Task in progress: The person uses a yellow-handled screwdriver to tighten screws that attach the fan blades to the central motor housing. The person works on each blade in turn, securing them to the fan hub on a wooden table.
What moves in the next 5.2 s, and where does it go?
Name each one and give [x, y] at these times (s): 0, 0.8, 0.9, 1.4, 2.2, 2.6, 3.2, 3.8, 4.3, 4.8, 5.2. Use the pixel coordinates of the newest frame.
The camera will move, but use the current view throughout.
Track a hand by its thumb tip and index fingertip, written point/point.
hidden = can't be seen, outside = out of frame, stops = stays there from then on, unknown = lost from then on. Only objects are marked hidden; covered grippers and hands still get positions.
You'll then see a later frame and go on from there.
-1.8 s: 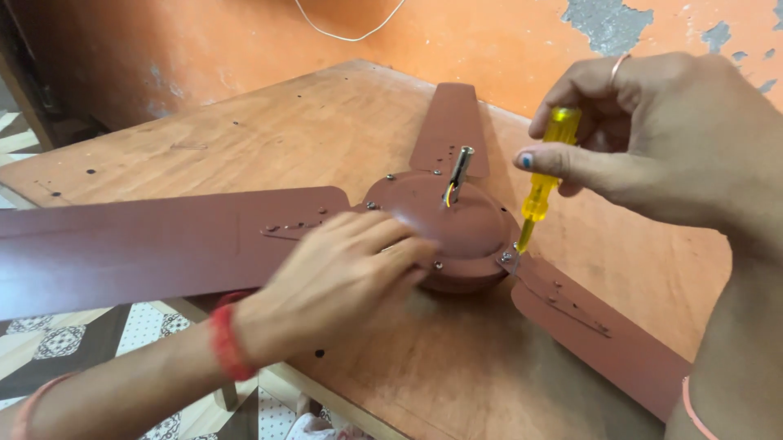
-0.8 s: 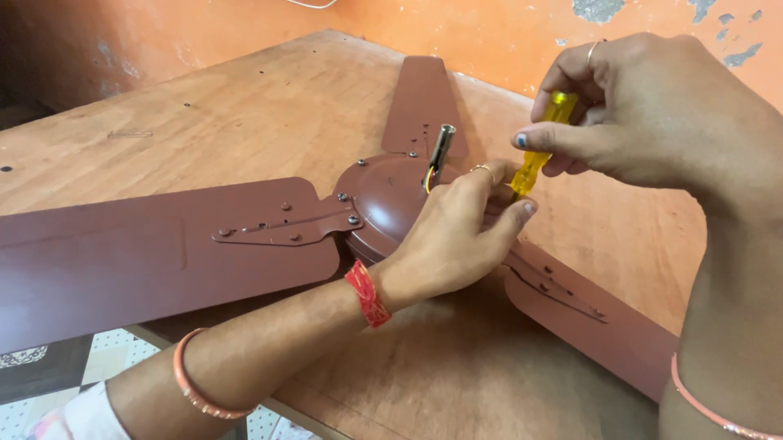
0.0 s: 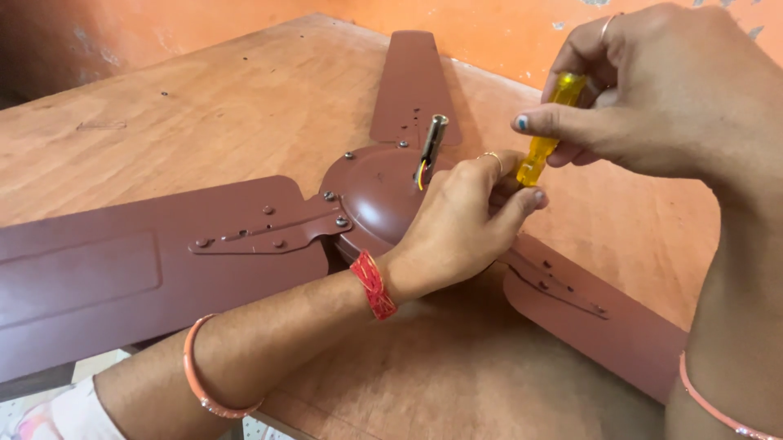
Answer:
yellow-handled screwdriver: [540, 149] [543, 156] [544, 156] [539, 155] [539, 155] [536, 149] [549, 158] [570, 181] [563, 195] [589, 201] [562, 174]
left hand: [539, 197]/[528, 181] [548, 196]/[535, 171] [544, 197]/[531, 174] [539, 185]/[528, 169] [542, 191]/[527, 167] [535, 187]/[524, 156] [539, 194]/[536, 176] [538, 199]/[544, 199] [534, 214]/[543, 200] [551, 215]/[548, 200] [526, 205]/[529, 177]
right hand: [529, 120]/[567, 121] [533, 124]/[569, 118] [534, 122]/[574, 119] [541, 143]/[541, 140] [534, 127]/[558, 131] [526, 130]/[559, 114] [538, 127]/[563, 119] [578, 185]/[581, 162] [573, 193]/[600, 183] [611, 188]/[634, 196] [582, 188]/[577, 169]

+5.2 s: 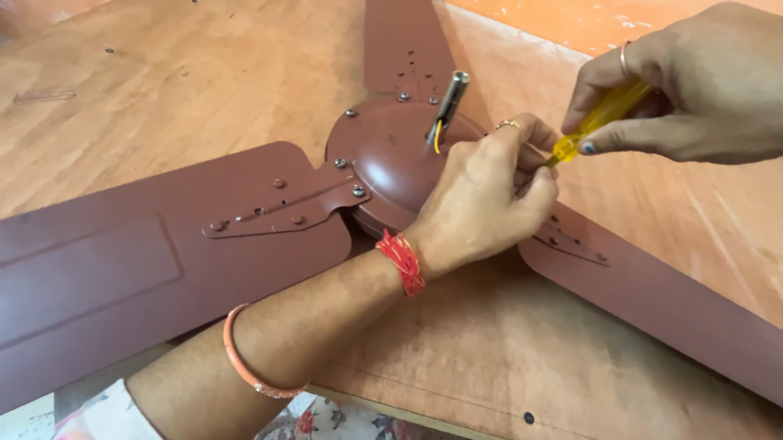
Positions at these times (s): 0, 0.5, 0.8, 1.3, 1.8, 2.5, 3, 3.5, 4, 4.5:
yellow-handled screwdriver: [577, 138] [580, 149] [587, 143] [573, 140] [572, 141] [581, 133] [575, 132] [571, 127] [575, 130] [568, 124]
left hand: [551, 169]/[550, 143] [527, 169]/[551, 154] [542, 165]/[553, 149] [541, 166]/[559, 143] [537, 168]/[558, 152] [534, 170]/[551, 163] [530, 175]/[547, 161] [540, 170]/[538, 146] [541, 172]/[532, 156] [556, 164]/[538, 143]
right hand: [592, 150]/[584, 131] [585, 151]/[603, 135] [586, 138]/[625, 131] [573, 153]/[589, 129] [577, 156]/[592, 135] [599, 68]/[611, 61] [588, 65]/[604, 84] [579, 114]/[589, 50] [609, 103]/[594, 57] [571, 78]/[597, 80]

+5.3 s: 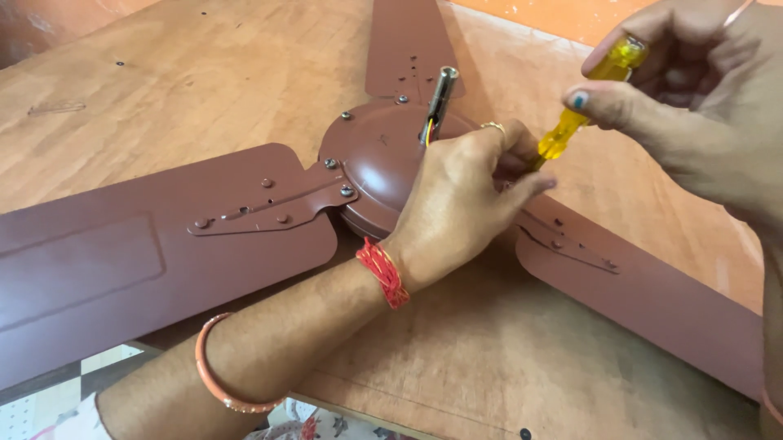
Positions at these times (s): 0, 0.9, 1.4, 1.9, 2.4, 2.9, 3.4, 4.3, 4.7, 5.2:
yellow-handled screwdriver: [565, 127] [562, 127] [561, 132] [565, 131] [581, 145] [594, 155] [712, 78] [618, 106] [594, 127] [585, 124]
left hand: [552, 176]/[537, 155] [550, 182]/[530, 160] [544, 175]/[531, 161] [552, 174]/[534, 159] [551, 184]/[543, 175] [520, 162]/[541, 149] [531, 207]/[517, 196] [520, 212]/[509, 209] [526, 177]/[525, 159] [558, 160]/[563, 134]
right hand: [583, 96]/[605, 71] [580, 60]/[571, 39] [584, 79]/[559, 33] [560, 77]/[579, 76] [589, 134]/[565, 98] [600, 132]/[648, 135] [739, 24]/[754, 43] [648, 89]/[647, 59] [617, 111]/[606, 72] [622, 108]/[603, 76]

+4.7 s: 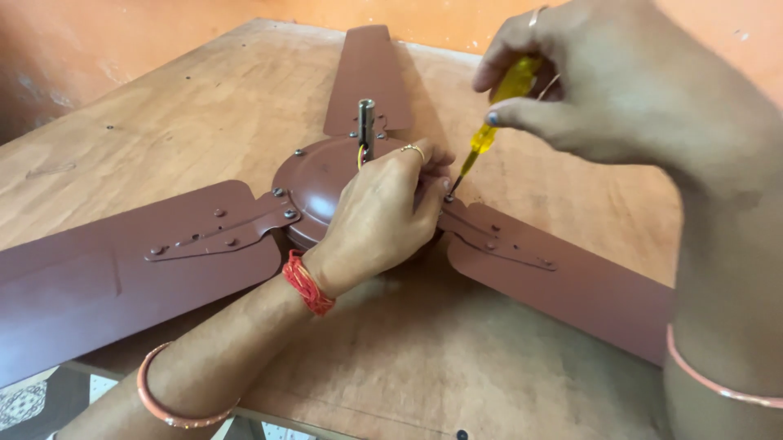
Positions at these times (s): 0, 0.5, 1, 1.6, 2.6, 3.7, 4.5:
left hand: [442, 181]/[442, 165] [471, 162]/[479, 137] [460, 154]/[474, 122] [461, 154]/[476, 125] [468, 150]/[479, 133] [465, 150]/[474, 143] [485, 163]/[457, 151]
right hand: [503, 111]/[489, 77] [511, 107]/[492, 81] [490, 109]/[486, 80] [496, 103]/[497, 73] [511, 105]/[517, 80] [506, 70]/[535, 90] [532, 95]/[514, 72]

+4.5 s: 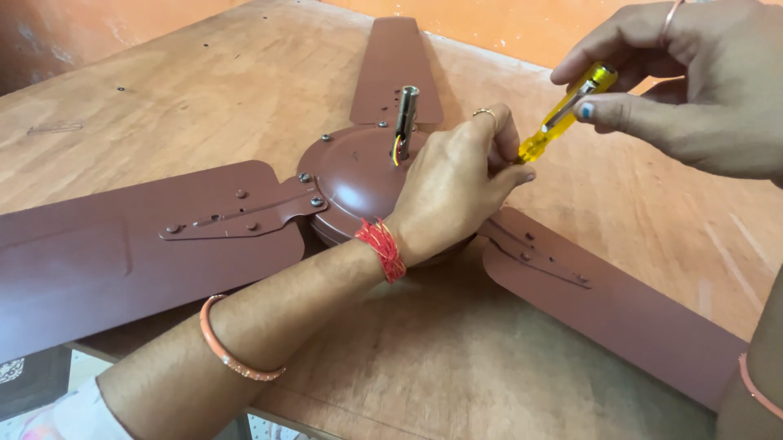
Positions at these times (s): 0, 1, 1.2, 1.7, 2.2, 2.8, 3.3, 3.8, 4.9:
yellow-handled screwdriver: [546, 136] [555, 135] [550, 135] [537, 120] [534, 123] [540, 125] [546, 143] [543, 119] [539, 117]
left hand: [530, 171]/[502, 156] [533, 175]/[511, 162] [538, 176]/[505, 159] [522, 156]/[516, 140] [524, 155]/[522, 136] [529, 156]/[523, 135] [536, 176]/[505, 156] [520, 152]/[524, 129] [523, 152]/[520, 128]
right hand: [591, 107]/[573, 80] [567, 79]/[589, 80] [550, 101]/[582, 95] [553, 97]/[542, 37] [549, 106]/[532, 55] [570, 96]/[552, 75] [554, 101]/[574, 85] [574, 95]/[560, 36] [549, 89]/[550, 38]

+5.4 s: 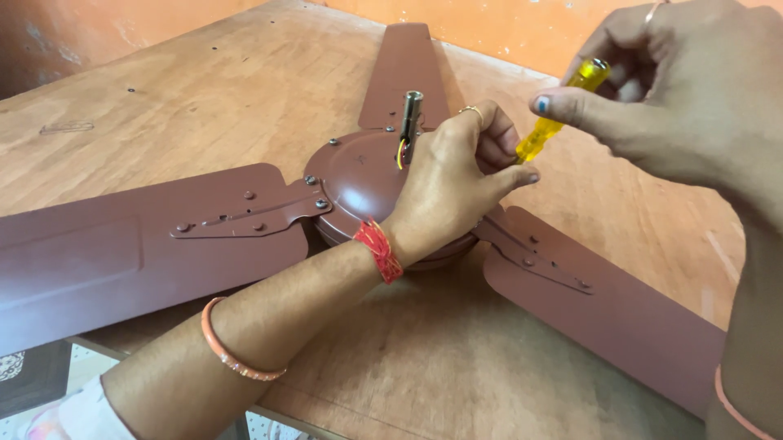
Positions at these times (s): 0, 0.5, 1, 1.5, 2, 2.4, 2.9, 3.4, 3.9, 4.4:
left hand: [533, 172]/[505, 153] [532, 163]/[505, 140] [533, 173]/[495, 155] [523, 165]/[520, 130] [518, 154]/[524, 136] [532, 170]/[509, 155] [525, 155]/[516, 138] [533, 165]/[507, 152] [534, 167]/[507, 156] [532, 158]/[509, 153]
right hand: [551, 104]/[590, 96] [583, 102]/[549, 57] [556, 114]/[556, 66] [563, 99]/[549, 31] [570, 96]/[562, 63] [561, 96]/[558, 47] [572, 97]/[557, 54] [581, 105]/[549, 52] [571, 105]/[543, 58] [551, 74]/[567, 57]

